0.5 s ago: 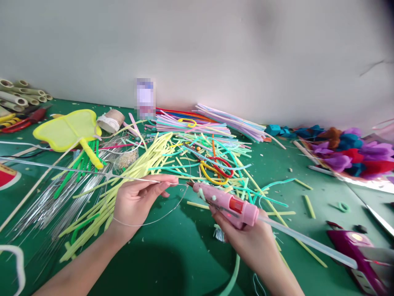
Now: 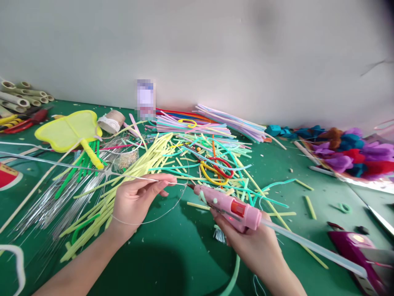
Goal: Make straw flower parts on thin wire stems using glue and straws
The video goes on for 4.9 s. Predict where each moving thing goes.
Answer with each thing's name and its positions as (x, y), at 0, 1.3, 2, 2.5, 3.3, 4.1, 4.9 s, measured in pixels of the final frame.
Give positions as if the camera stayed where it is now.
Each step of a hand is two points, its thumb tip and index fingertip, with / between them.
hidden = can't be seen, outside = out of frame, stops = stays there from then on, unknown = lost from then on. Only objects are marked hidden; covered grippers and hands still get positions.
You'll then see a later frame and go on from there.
pink hot glue gun: (228, 206) (229, 207) (222, 207) (248, 197) (226, 206) (274, 210) (228, 216)
thin wire ring on a wire stem: (148, 179) (142, 183) (146, 191) (149, 172) (155, 180) (148, 173) (145, 188)
left hand: (168, 179)/(173, 178) (165, 180)/(169, 176) (168, 186)/(175, 182) (159, 174)/(160, 170) (162, 180)/(161, 175) (161, 173)/(162, 170) (170, 182)/(174, 180)
right hand: (215, 210)/(206, 201) (214, 211)/(209, 212) (214, 212)/(211, 216) (225, 199)/(228, 224) (217, 216)/(225, 244) (233, 206)/(236, 228) (213, 215)/(220, 225)

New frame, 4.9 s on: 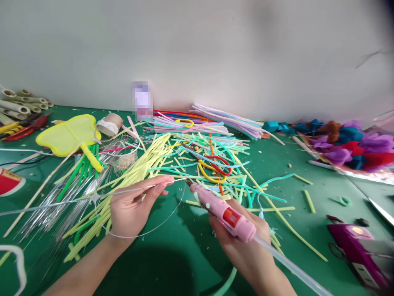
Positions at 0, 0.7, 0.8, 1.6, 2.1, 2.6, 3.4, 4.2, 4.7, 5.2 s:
pink hot glue gun: (222, 211) (223, 210) (224, 210) (233, 205) (234, 204) (286, 181) (289, 191) stops
thin wire ring on a wire stem: (141, 187) (141, 187) (141, 187) (148, 176) (145, 174) (145, 173) (151, 184) (151, 186) (153, 185) (160, 185)
left hand: (166, 181)/(170, 178) (165, 182)/(170, 178) (165, 182)/(169, 178) (161, 176)/(164, 175) (158, 174)/(161, 172) (158, 174)/(160, 172) (167, 183)/(169, 182) (171, 188)/(173, 186) (168, 184)/(169, 183) (172, 186)/(173, 183)
right hand: (210, 212)/(217, 222) (212, 211)/(217, 219) (213, 211)/(217, 217) (211, 208)/(218, 229) (216, 205)/(219, 223) (282, 184)/(295, 178) (207, 181)/(190, 201) (197, 194)/(193, 205) (201, 200)/(194, 194) (199, 206)/(198, 206)

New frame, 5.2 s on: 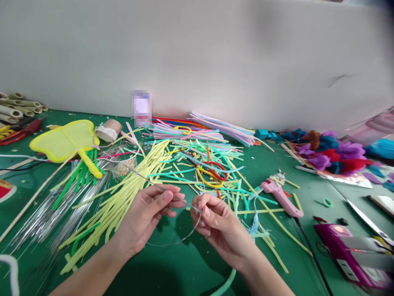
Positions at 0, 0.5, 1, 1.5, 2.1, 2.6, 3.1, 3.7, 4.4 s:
thin wire ring on a wire stem: (164, 191) (158, 191) (152, 198) (154, 191) (160, 192) (157, 190) (154, 210) (160, 204) (167, 189)
left hand: (175, 191)/(175, 189) (172, 190)/(173, 189) (173, 198)/(179, 194) (172, 190)/(174, 189) (172, 190)/(172, 188) (173, 188)/(174, 187) (181, 203)/(184, 200) (182, 204)/(186, 199) (176, 190)/(175, 188)
right hand: (202, 209)/(201, 210) (200, 204)/(196, 203) (196, 197)/(193, 203) (199, 197)/(194, 209) (200, 200)/(195, 205) (201, 196)/(196, 197) (194, 201)/(193, 200) (190, 204)/(198, 209) (196, 206)/(190, 208)

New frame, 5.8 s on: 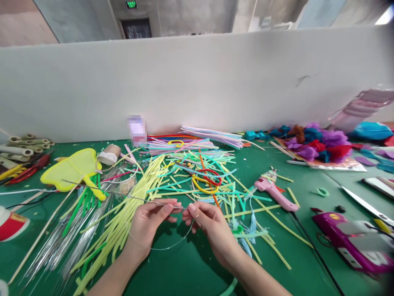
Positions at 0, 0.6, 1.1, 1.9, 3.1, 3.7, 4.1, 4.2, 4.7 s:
thin wire ring on a wire stem: (160, 204) (160, 210) (164, 211) (187, 197) (181, 198) (182, 198) (182, 198) (182, 196) (178, 194)
left hand: (175, 204)/(176, 202) (180, 210)/(182, 205) (179, 211)/(182, 206) (154, 202)/(164, 211) (151, 199)/(153, 210) (154, 194)/(156, 204) (155, 193)/(155, 205) (154, 191)/(156, 203) (150, 187)/(150, 199)
right hand: (189, 203)/(185, 215) (185, 207)/(183, 218) (190, 204)/(188, 214) (216, 185)/(212, 196) (215, 188)/(209, 197) (209, 190)/(211, 203) (208, 190)/(209, 203) (208, 190)/(208, 201) (213, 187)/(203, 195)

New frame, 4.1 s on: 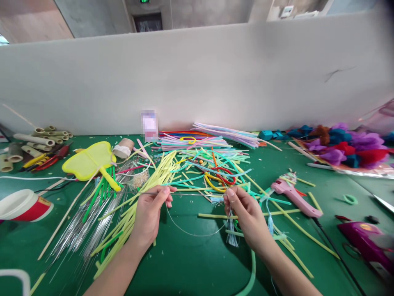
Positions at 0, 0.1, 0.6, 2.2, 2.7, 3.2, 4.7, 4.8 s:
thin wire ring on a wire stem: (198, 194) (198, 193) (194, 190) (198, 189) (210, 193) (211, 133) (253, 109) (246, 109)
left hand: (171, 187)/(171, 199) (170, 186)/(171, 197) (166, 181)/(165, 193) unknown
right hand: (227, 188)/(226, 201) (226, 188)/(224, 200) (232, 185)/(219, 192) (232, 189)/(224, 191) (240, 185)/(229, 187) (260, 134)/(240, 136) (306, 87)/(286, 95) (303, 88)/(283, 94)

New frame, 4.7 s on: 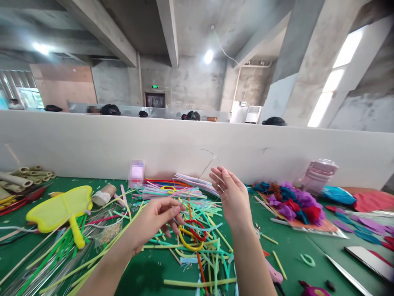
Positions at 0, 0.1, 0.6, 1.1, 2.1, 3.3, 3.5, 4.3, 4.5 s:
thin wire ring on a wire stem: (200, 176) (196, 175) (163, 148) (157, 138) (134, 133) (159, 149) (159, 149) (177, 153) (180, 162)
left hand: (184, 207)/(184, 211) (177, 200)/(176, 205) (151, 181)/(152, 182) (159, 188)/(153, 194) (151, 185)/(147, 189) (158, 184)/(156, 196) (156, 182)/(158, 196) (164, 190)/(170, 201) (166, 190)/(167, 194)
right hand: (222, 168)/(219, 169) (222, 168)/(218, 168) (221, 165)/(199, 171) (184, 179)/(168, 182) (174, 193)/(172, 182) (171, 197)/(171, 203) (181, 188)/(178, 207) (219, 167)/(200, 166) (212, 171)/(204, 170)

